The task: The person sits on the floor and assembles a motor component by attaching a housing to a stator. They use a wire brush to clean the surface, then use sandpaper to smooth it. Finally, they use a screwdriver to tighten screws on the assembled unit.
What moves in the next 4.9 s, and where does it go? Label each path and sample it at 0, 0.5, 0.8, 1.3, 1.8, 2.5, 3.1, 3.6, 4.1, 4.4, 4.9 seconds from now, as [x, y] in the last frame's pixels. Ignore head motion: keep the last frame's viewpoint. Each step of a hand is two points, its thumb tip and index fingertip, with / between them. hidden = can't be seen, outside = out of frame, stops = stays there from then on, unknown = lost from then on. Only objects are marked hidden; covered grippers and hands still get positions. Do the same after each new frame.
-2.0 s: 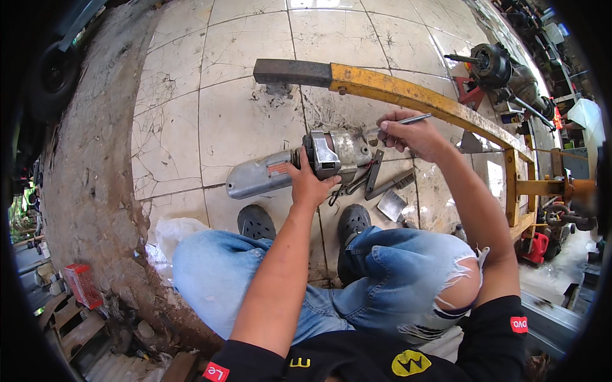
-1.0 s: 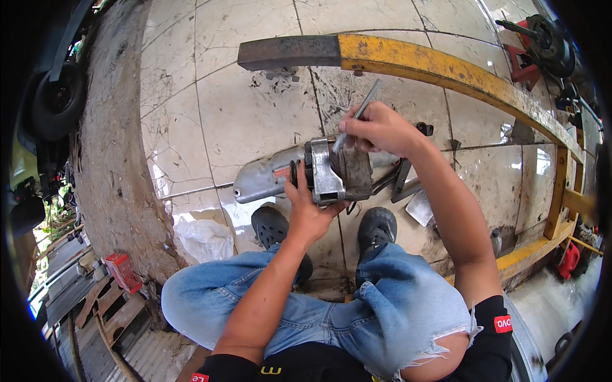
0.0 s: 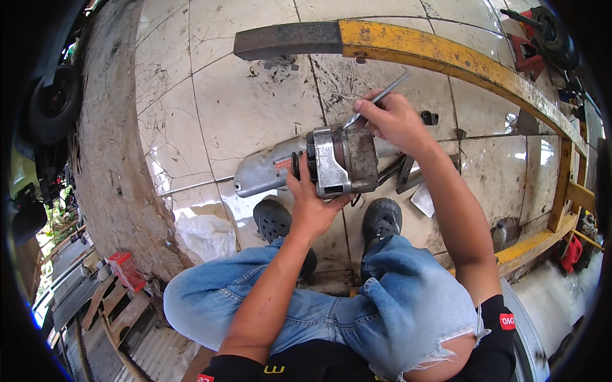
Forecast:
silver alternator motor assembly: [339, 162] [339, 159] [338, 157] [338, 158] [343, 156] [337, 157] [337, 158] [332, 159] [345, 147] [345, 146] [352, 144]
thin metal rod tool: [376, 98] [385, 121] [392, 126] [383, 138] [463, 146] [410, 196] stops
dark wide-blade scraper: hidden hidden hidden hidden hidden [485, 275] [485, 275] [485, 275] [470, 259] [421, 212] [344, 223]
left hand: [351, 197]/[302, 152] [351, 194]/[304, 148] [351, 192]/[303, 147] [351, 192]/[303, 147] [354, 192]/[302, 149] [344, 192]/[296, 149] [348, 194]/[296, 150] [343, 194]/[292, 152] [354, 183]/[304, 139] [357, 177]/[307, 134] [362, 180]/[312, 134]
right hand: [353, 110]/[354, 119] [365, 127]/[365, 135] [369, 129]/[370, 134] [371, 132]/[371, 138] [449, 135]/[442, 137] [415, 189]/[420, 189] [382, 194]/[384, 190] [442, 215]/[445, 207] [495, 215]/[496, 195] [477, 169]/[447, 135] [395, 186]/[382, 171]

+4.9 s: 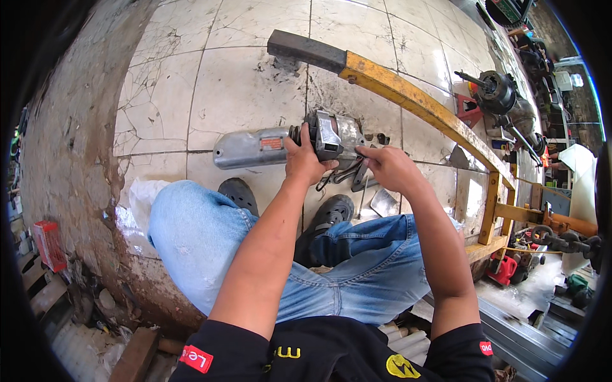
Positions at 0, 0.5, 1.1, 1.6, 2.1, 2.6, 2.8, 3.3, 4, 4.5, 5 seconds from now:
dark wide-blade scraper: [358, 151] [355, 151] [354, 148] [354, 150] [349, 150] [336, 145] [335, 145] [331, 143] [329, 134] stops
right hand: [371, 159]/[360, 150] [369, 159]/[356, 151] [370, 161]/[357, 151] [368, 161]/[356, 151] [363, 160]/[352, 151] [350, 160]/[343, 149] [346, 161]/[342, 150] [346, 155]/[343, 148] [345, 143]/[340, 136] stops

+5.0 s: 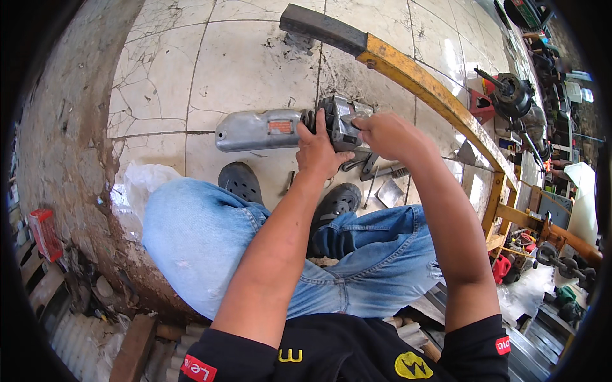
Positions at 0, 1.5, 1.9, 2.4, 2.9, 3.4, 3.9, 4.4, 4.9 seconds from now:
dark wide-blade scraper: [352, 123] [352, 115] [352, 117] [350, 109] [350, 105] [352, 109] [355, 113] [352, 114] [351, 116]
right hand: [362, 133]/[357, 128] [362, 128]/[355, 123] [361, 126]/[354, 120] [356, 119]/[351, 112] [358, 113]/[354, 109] [356, 108]/[359, 111] [376, 123]/[362, 113] [374, 129]/[358, 119] [379, 131]/[354, 117]

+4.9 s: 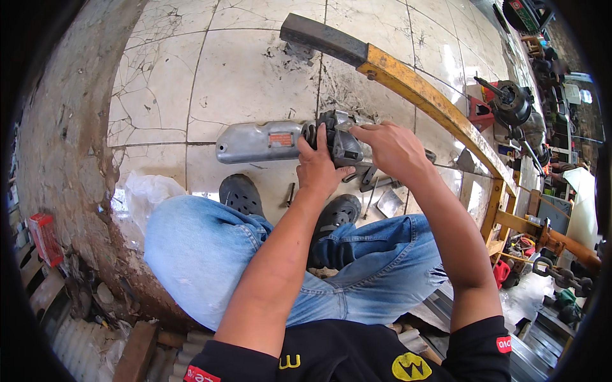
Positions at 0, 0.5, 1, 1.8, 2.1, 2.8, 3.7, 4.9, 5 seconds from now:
dark wide-blade scraper: [351, 130] [356, 121] [356, 123] [356, 121] [356, 121] [346, 120] [367, 113] [350, 110] [354, 110]
right hand: [378, 146]/[354, 131] [377, 136]/[359, 127] [378, 133]/[362, 129] [370, 134]/[368, 136] [368, 134]/[366, 136] [357, 140]/[354, 136] [379, 129]/[374, 101] [367, 124]/[356, 99] [368, 124]/[357, 99]

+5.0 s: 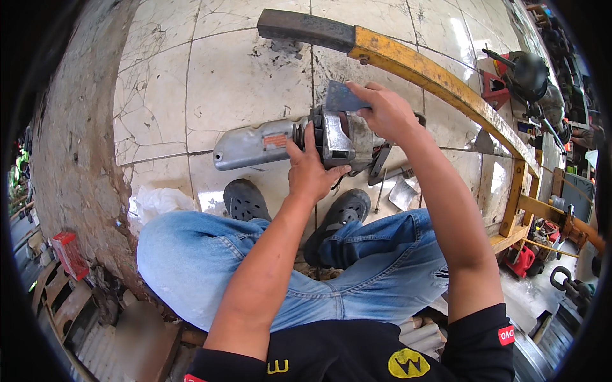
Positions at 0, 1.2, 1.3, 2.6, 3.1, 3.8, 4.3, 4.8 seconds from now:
right hand: [363, 112]/[348, 86] [366, 108]/[353, 83] [366, 108]/[353, 83] [372, 111]/[358, 83] [366, 110]/[351, 83] [373, 115]/[351, 99] [375, 115]/[349, 100] [356, 113]/[335, 99]

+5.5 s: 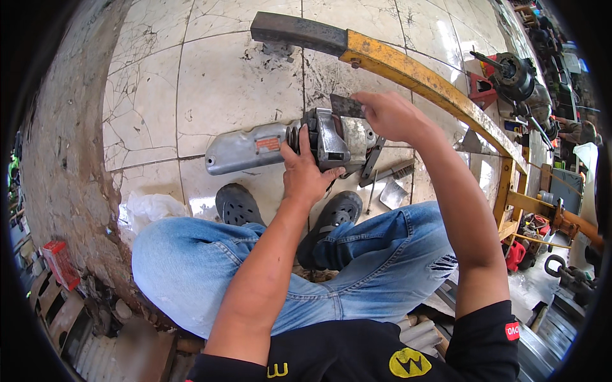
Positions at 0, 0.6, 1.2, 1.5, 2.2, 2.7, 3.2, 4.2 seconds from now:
dark wide-blade scraper: [348, 106] [366, 105] [353, 105] [329, 89] [341, 116] [339, 111] [334, 112] [332, 112]
right hand: [367, 112]/[351, 97] [349, 115]/[341, 118] [338, 113]/[337, 115] [351, 95]/[327, 78] [360, 121]/[346, 116] [356, 122]/[354, 123] [349, 120]/[351, 125] [350, 120]/[349, 123]

